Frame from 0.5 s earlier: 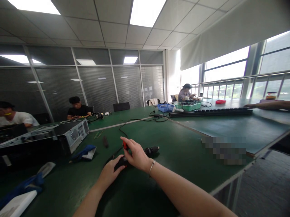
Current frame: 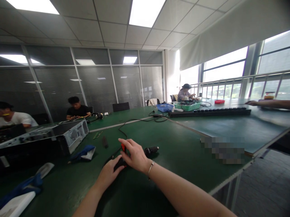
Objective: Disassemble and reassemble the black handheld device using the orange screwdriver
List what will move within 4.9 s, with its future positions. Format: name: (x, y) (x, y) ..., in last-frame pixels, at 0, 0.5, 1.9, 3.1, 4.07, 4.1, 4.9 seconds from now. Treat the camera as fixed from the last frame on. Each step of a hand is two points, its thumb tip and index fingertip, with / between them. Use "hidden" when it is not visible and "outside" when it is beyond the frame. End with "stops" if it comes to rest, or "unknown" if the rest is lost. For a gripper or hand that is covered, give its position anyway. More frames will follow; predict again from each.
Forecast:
orange and black screwdriver: (124, 148) (124, 148) (122, 149) (124, 150) (130, 184) (129, 184) (138, 185)
black corded handheld device: (142, 154) (142, 154) (140, 154) (134, 160) (134, 161) (134, 161) (132, 160)
left hand: (122, 165)/(123, 156) (122, 165)/(123, 156) (120, 166)/(120, 156) (122, 171)/(122, 159) (121, 174)/(120, 160) (121, 174)/(120, 161) (116, 170)/(117, 164)
right hand: (123, 152)/(120, 139) (123, 152)/(118, 139) (121, 153)/(118, 140) (123, 154)/(120, 142) (125, 194)/(120, 187) (125, 192)/(120, 186) (139, 162)/(135, 155)

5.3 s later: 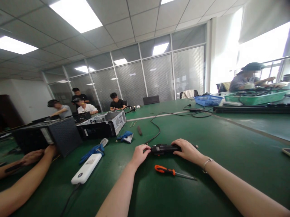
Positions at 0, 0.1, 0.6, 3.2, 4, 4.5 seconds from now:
black corded handheld device: (167, 149) (167, 149) (167, 149) (167, 151) (174, 144) (184, 141)
left hand: (150, 151)/(152, 150) (150, 151)/(152, 151) (150, 151)/(151, 151) (154, 152)/(151, 144) (150, 152)/(153, 149) (151, 153)/(153, 153)
right hand: (175, 153)/(172, 146) (175, 152)/(172, 147) (174, 152)/(172, 146) (180, 154)/(172, 145) (183, 148)/(179, 141) (192, 144)/(188, 138)

